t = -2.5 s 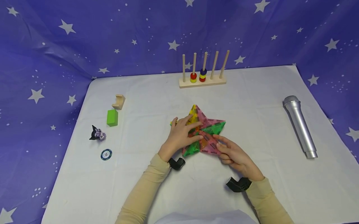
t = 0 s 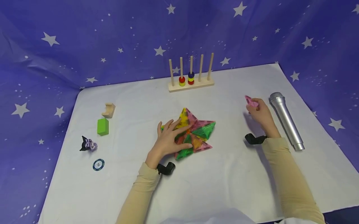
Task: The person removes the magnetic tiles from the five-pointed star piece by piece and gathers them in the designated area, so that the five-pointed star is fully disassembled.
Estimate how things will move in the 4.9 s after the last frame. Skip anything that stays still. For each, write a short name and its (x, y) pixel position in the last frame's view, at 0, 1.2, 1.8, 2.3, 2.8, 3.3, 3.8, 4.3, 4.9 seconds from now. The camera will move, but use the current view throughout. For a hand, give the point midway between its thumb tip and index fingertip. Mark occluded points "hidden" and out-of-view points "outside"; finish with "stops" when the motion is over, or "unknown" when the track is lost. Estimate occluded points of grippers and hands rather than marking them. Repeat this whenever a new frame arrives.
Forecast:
pink triangular magnetic tile: (201, 145) (198, 145) (198, 145) (198, 144) (219, 114) (234, 104) stops
right hand: (247, 104) (200, 149) (200, 148) (201, 148) (224, 119) (236, 104) (233, 105) (194, 139) (192, 140)

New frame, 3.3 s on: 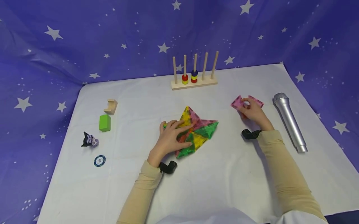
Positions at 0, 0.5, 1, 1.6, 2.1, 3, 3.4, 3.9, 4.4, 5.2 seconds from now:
small yellow triangular magnetic tile: (199, 141) (199, 141) (198, 140) (197, 140) (198, 140) (201, 150) (208, 134) (218, 104) stops
right hand: (239, 104) (236, 105) (197, 138) (194, 139) (195, 140) (196, 149) (207, 128) (218, 102) (219, 103) (187, 144)

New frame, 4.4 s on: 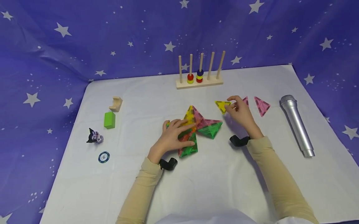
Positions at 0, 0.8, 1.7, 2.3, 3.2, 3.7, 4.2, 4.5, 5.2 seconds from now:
green triangular magnetic tile: (190, 149) (191, 147) (190, 147) (231, 131) (262, 126) (266, 128) stops
left hand: (194, 134) (189, 133) (189, 132) (189, 132) (188, 132) (188, 132) (180, 128) stops
right hand: (225, 104) (191, 144) (193, 144) (235, 131) (263, 119) (196, 141) (184, 145) stops

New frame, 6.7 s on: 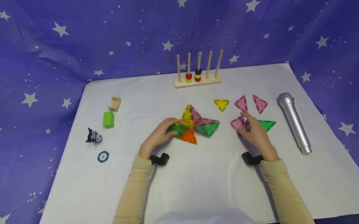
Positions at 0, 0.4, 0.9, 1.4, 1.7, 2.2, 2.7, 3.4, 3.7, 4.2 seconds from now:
orange triangular magnetic tile: (189, 136) (189, 136) (188, 138) (188, 138) (193, 134) (223, 117) (217, 122) stops
green triangular magnetic tile: (180, 129) (180, 129) (180, 129) (180, 129) (180, 129) (175, 132) stops
long yellow triangular magnetic tile: (182, 123) (182, 123) (182, 123) (182, 123) (182, 123) (177, 125) (176, 126) stops
multicolored magnetic tile star structure: (194, 121) (194, 121) (194, 121) (194, 121) (194, 121) (190, 121) (189, 122) (186, 119) stops
right hand: (239, 122) (206, 139) (187, 140) (187, 139) (196, 135) (224, 118) (216, 123) (186, 129) stops

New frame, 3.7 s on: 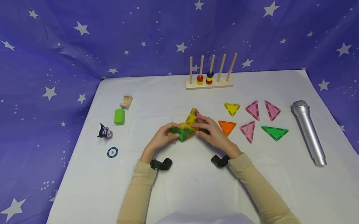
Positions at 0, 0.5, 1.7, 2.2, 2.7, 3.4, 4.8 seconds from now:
green triangular magnetic tile: (183, 134) (183, 134) (183, 134) (182, 135) (182, 131) (182, 101) (181, 101)
left hand: (179, 132) (179, 132) (179, 132) (178, 134) (177, 127) (175, 95) (178, 126)

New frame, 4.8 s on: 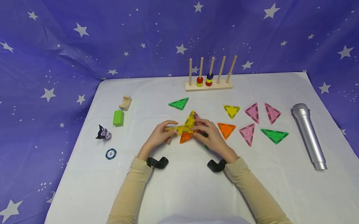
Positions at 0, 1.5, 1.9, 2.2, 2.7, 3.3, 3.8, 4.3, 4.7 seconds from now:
long yellow triangular magnetic tile: (181, 129) (181, 128) (181, 128) (181, 128) (181, 129) (161, 109) stops
left hand: (177, 128) (177, 131) (177, 131) (177, 132) (176, 131) (156, 107) (158, 110) (183, 135) (185, 133)

